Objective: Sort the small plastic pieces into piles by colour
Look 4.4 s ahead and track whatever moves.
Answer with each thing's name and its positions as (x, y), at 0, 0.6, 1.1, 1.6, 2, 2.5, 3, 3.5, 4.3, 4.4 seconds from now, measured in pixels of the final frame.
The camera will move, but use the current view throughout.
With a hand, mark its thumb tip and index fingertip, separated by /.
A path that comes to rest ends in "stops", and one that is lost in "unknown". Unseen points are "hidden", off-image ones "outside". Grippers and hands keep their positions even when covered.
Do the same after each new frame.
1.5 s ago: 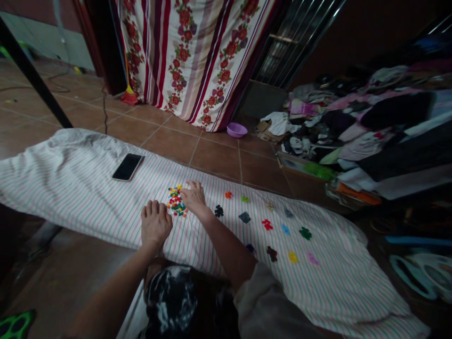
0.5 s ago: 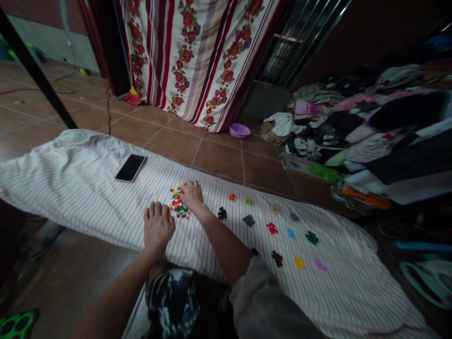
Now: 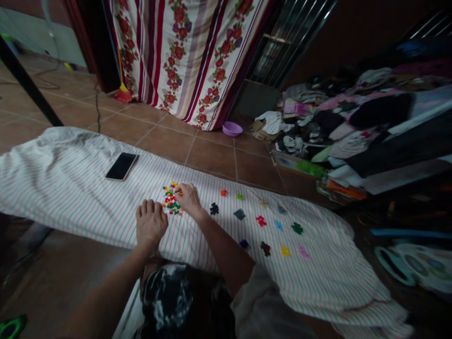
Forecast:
small brown plastic piece: hidden (210, 211) (242, 218) (269, 246) (268, 248) hidden hidden hidden hidden hidden
right hand: (177, 193)/(175, 193) (205, 208)/(203, 207) (245, 221)/(241, 219) (274, 247)/(268, 243) (275, 250)/(267, 245) (270, 247)/(262, 242) (262, 246)/(259, 242) (262, 246)/(260, 242) (266, 244)/(262, 239) (267, 242)/(263, 236)

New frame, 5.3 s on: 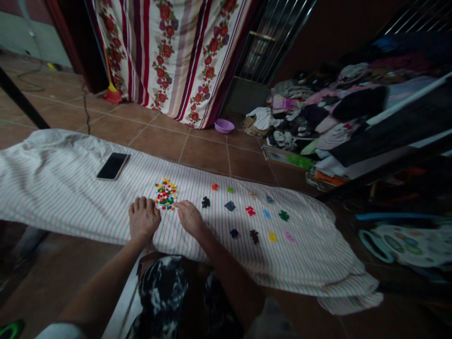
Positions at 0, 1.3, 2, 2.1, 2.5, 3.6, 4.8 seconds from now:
small orange plastic piece: hidden (175, 203) (207, 190) (213, 188) (219, 187) hidden hidden
right hand: (180, 210)/(172, 206) (177, 205)/(174, 206) (208, 191)/(204, 189) (214, 189)/(209, 187) (221, 188)/(218, 187) (213, 189)/(209, 188) (175, 211)/(173, 210)

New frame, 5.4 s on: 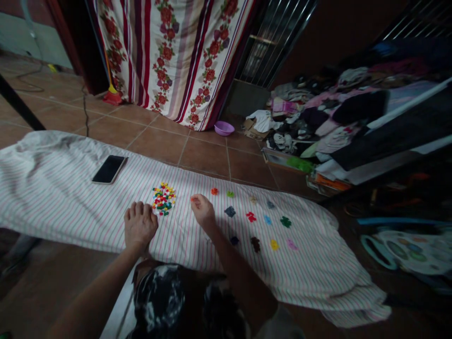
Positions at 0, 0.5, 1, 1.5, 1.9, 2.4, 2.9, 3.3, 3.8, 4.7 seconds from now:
small orange plastic piece: (195, 201) (220, 193) (219, 192) (218, 192) hidden hidden hidden hidden hidden hidden
right hand: (193, 202)/(190, 200) (219, 192)/(217, 191) (218, 192)/(217, 192) (219, 193)/(215, 192) (219, 195)/(214, 193) (210, 196)/(205, 194) (170, 217)/(166, 213) (173, 213)/(166, 208) (172, 213)/(167, 208) (170, 212)/(168, 213)

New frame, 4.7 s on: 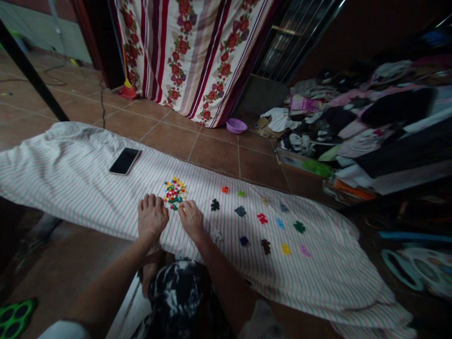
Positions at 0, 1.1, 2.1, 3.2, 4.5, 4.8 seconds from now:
small yellow plastic piece: (181, 205) (194, 199) (218, 198) (288, 247) stops
right hand: (180, 207)/(179, 208) (193, 203)/(191, 200) (215, 199)/(215, 198) (290, 243)/(288, 243) (283, 246)/(283, 242) (284, 246)/(282, 246)

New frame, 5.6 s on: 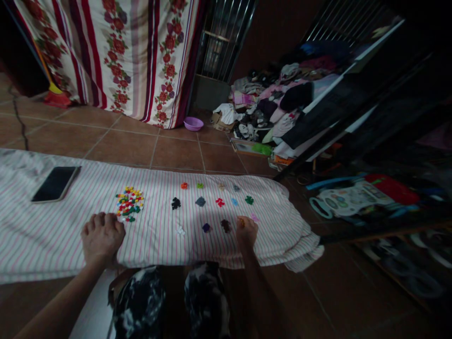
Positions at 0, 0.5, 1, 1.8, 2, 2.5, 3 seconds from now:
small yellow plastic piece: hidden hidden hidden (145, 199) (150, 200) (198, 211) (243, 235)
left hand: (117, 222)/(115, 217) (117, 222)/(114, 218) (117, 221)/(115, 218) (116, 221)/(114, 218) (117, 220)/(114, 218) (114, 225)/(113, 220) (125, 244)/(116, 226)
right hand: (240, 220)/(237, 220) (243, 217)/(240, 216) (178, 207)/(172, 205) (146, 203)/(142, 202) (148, 202)/(145, 201) (196, 212)/(195, 211) (244, 238)/(242, 236)

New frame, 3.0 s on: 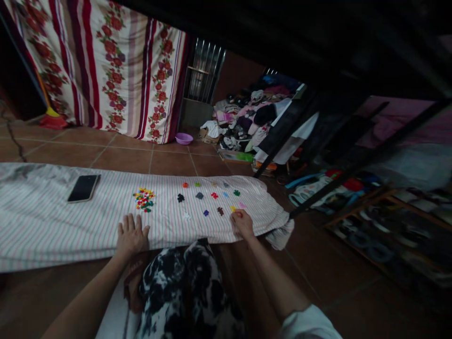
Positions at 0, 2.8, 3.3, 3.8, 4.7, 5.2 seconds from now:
small yellow plastic piece: hidden hidden hidden hidden (156, 194) (173, 195)
right hand: (235, 214)/(234, 214) (235, 213)/(234, 208) (215, 198)/(212, 196) (166, 201)/(161, 201) (157, 196)/(155, 197) (170, 197)/(169, 196)

